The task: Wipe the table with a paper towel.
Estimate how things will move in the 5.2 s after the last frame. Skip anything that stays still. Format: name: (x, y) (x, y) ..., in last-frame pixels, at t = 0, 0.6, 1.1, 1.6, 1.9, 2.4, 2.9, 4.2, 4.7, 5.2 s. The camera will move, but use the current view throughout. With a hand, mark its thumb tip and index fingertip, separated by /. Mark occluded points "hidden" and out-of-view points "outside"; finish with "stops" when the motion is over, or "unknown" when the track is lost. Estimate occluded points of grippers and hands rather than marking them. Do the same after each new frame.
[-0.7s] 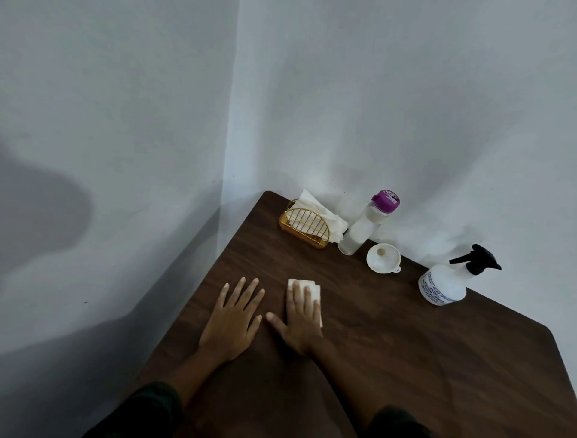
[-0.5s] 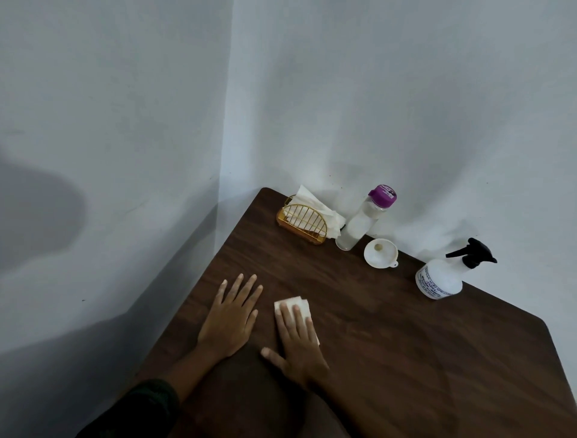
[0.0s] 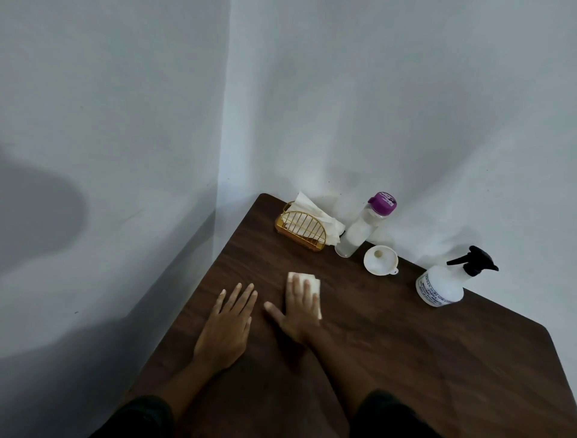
white paper towel: (305, 291) (415, 369) (277, 378) outside (319, 408) (292, 400) (325, 420) outside outside outside
left hand: (249, 319)/(251, 295) (243, 321)/(251, 301) (244, 315)/(253, 290) (245, 319)/(251, 292) (247, 326)/(251, 298) (290, 420)/(294, 375) (328, 421)/(326, 412) outside outside outside
right hand: (265, 304)/(289, 276) (375, 361)/(401, 347) (237, 427)/(256, 364) outside/(399, 423) (269, 425)/(308, 379) (298, 410)/(299, 376) (329, 423)/(328, 417) outside outside outside

